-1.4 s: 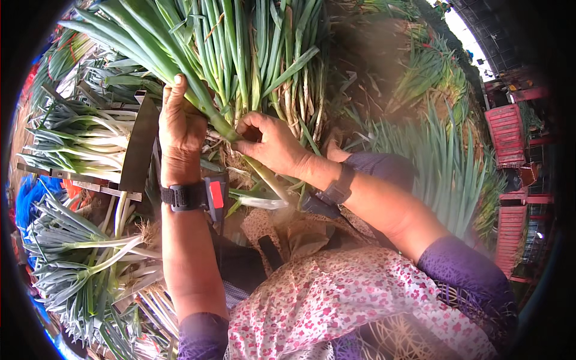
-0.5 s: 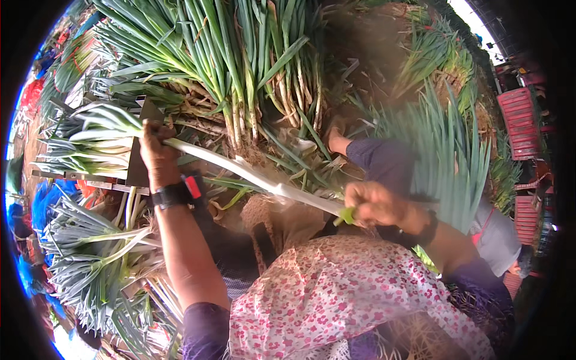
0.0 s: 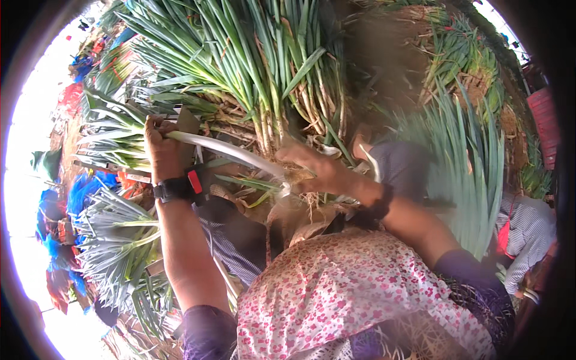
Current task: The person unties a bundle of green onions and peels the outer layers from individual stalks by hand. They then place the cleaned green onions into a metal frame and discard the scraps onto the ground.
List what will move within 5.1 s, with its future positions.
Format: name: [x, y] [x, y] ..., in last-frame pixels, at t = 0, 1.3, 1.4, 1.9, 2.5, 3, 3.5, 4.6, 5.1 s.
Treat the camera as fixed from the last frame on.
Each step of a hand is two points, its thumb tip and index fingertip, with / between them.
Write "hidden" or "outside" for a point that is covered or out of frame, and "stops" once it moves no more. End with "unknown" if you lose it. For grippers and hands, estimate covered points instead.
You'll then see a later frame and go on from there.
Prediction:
green onion with thick white stalk: [176, 136] [140, 234] [140, 234] [140, 234] [140, 234] [140, 234] hidden hidden hidden
slender green onion: hidden hidden hidden hidden [322, 91] [326, 75] [336, 64] [268, 120] [256, 134]
left hand: [151, 113]/[155, 122] [101, 234]/[91, 227] [103, 227]/[93, 219] [218, 127]/[223, 126] [248, 118]/[254, 117] [284, 135]/[281, 129] [327, 160]/[324, 140] [266, 109]/[271, 105] [251, 126]/[268, 118]
right hand: [295, 194]/[282, 143] [330, 180]/[328, 174] [328, 178]/[326, 172] [321, 137]/[323, 136] [314, 110]/[320, 107] [320, 97]/[317, 99] [331, 90]/[320, 92] [304, 138]/[293, 142] [272, 146]/[266, 146]

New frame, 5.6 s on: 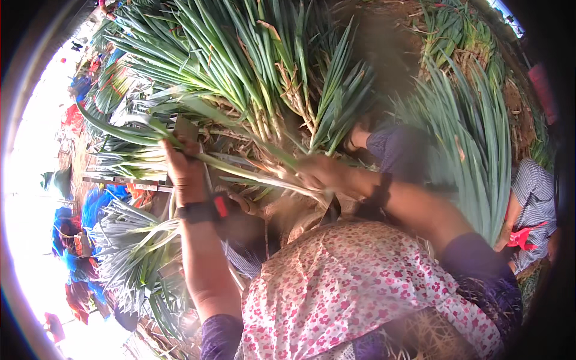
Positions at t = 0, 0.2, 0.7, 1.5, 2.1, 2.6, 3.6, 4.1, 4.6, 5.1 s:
slender green onion: [193, 154] [154, 161] [212, 135] [220, 141] [226, 134] [222, 138] [204, 147] [205, 151] [206, 152] [206, 160]
left hand: [163, 136]/[177, 131] [116, 146]/[129, 134] [182, 119]/[203, 107] [205, 127]/[205, 120] [211, 125]/[211, 115] [201, 132]/[209, 117] [172, 136]/[185, 117] [180, 137]/[193, 132] [186, 136]/[194, 133] [191, 139]/[200, 135]
right hand: [304, 169]/[297, 176] [352, 195]/[347, 190] [236, 156]/[237, 143] [240, 152]/[244, 153] [248, 151]/[253, 155] [260, 152]/[264, 155] [229, 159]/[225, 147] [236, 179]/[237, 168] [233, 173]/[233, 163] [242, 195]/[242, 187]

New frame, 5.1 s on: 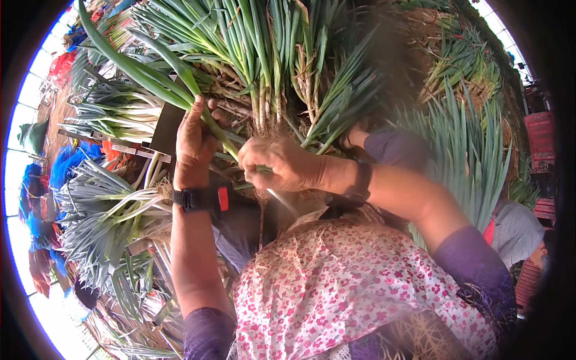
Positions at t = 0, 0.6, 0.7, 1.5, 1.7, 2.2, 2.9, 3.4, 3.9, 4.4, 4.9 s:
slender green onion: [212, 126] [210, 122] [210, 123] [147, 144] [159, 131] [182, 135] [183, 146] [198, 136] [227, 136] [250, 125] [246, 128]
left hand: [198, 99]/[207, 98] [194, 104]/[209, 101] [193, 107]/[207, 102] [120, 130]/[128, 129] [121, 121]/[134, 115] [162, 124]/[174, 113] [166, 125]/[171, 133] [187, 119]/[189, 122] [218, 135]/[226, 134] [277, 171]/[280, 167] [280, 168]/[281, 160]
right hand: [251, 174]/[253, 164] [229, 149]/[230, 135] [231, 148]/[231, 136] [336, 193]/[334, 184] [282, 178]/[281, 153] [244, 188]/[246, 182] [245, 179]/[247, 176] [261, 173]/[258, 170] [289, 182]/[283, 178] [293, 169]/[292, 165] [295, 169]/[293, 166]

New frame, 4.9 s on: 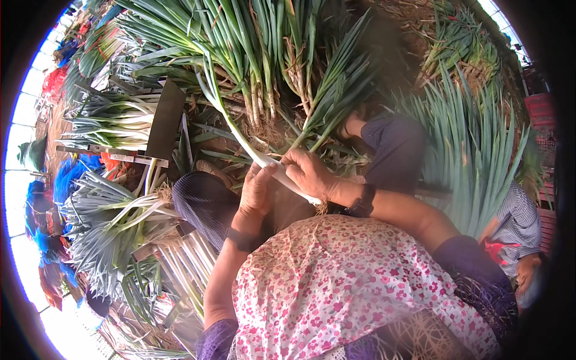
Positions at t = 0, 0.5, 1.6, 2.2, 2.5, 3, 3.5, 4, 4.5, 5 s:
slender green onion: [234, 129] [233, 154] [126, 116] stops
leafy green onion with long stalk: [326, 134] [326, 134] [326, 134] [326, 134] [320, 132] [262, 87] [246, 100] [210, 96] [204, 92] [188, 104]
left hand: [273, 166]/[274, 157] [239, 153]/[246, 153] [130, 140]/[128, 131] [213, 100]/[220, 98] [238, 94]/[245, 90] [259, 79]/[270, 78] [247, 82]/[259, 80] [197, 77]/[206, 69] [158, 85]/[185, 65] [153, 89]/[164, 86]
right hand: [289, 166]/[287, 163] [315, 136]/[307, 140] [314, 169]/[314, 169] [322, 156]/[322, 147] [321, 131]/[322, 129] [262, 100]/[267, 73] [257, 94]/[255, 90] [313, 177]/[318, 172] [253, 112]/[250, 93] [282, 147]/[280, 151]

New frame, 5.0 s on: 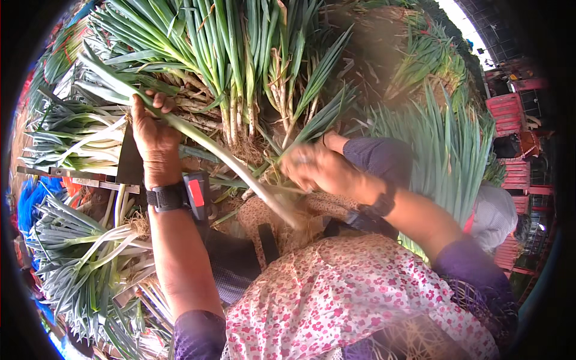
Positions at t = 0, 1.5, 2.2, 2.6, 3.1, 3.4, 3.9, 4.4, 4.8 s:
leafy green onion with long stalk: [171, 119] [194, 114] [171, 119] [116, 88] [82, 151] [80, 150] hidden hidden hidden
green onion with broad leaves: hidden hidden hidden hidden hidden hidden [290, 96] [300, 122] [274, 110]
left hand: [132, 97]/[147, 95] [153, 89]/[171, 71] [153, 94]/[174, 95] [82, 73]/[89, 75] [87, 164]/[90, 163] [82, 162]/[88, 163] [90, 179]/[91, 172] [110, 124]/[111, 120] [266, 91]/[260, 89]
right hand: [295, 175]/[291, 179] [286, 120]/[274, 128] [381, 196]/[376, 175] [201, 178]/[200, 177] [115, 135]/[115, 118] [120, 154]/[124, 151] [278, 98]/[276, 98] [288, 128]/[293, 128] [262, 134]/[263, 123]

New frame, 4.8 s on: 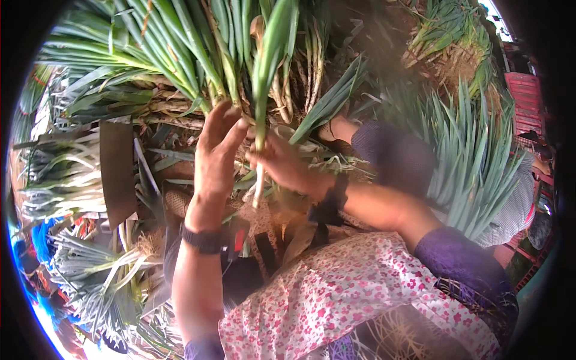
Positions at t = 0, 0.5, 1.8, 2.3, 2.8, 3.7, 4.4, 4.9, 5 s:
green onion with broad leaves: [261, 121] [177, 165] [130, 187] [168, 181] [165, 178] [134, 191] [98, 213] [101, 204] [81, 224]
left hand: [239, 119]/[234, 105] [156, 144]/[167, 131] [100, 164]/[114, 142] [115, 164]/[137, 151] [113, 163]/[134, 141] [86, 163]/[95, 158] [66, 194]/[72, 193] [73, 192]/[75, 185] [62, 219]/[58, 214]
right hand: [249, 156]/[250, 135] [246, 190]/[254, 187] [285, 202]/[292, 193] [181, 168]/[190, 169] [193, 177]/[185, 155] [312, 197]/[315, 192] [278, 207]/[283, 204] [217, 214]/[198, 185] [175, 222]/[158, 196]

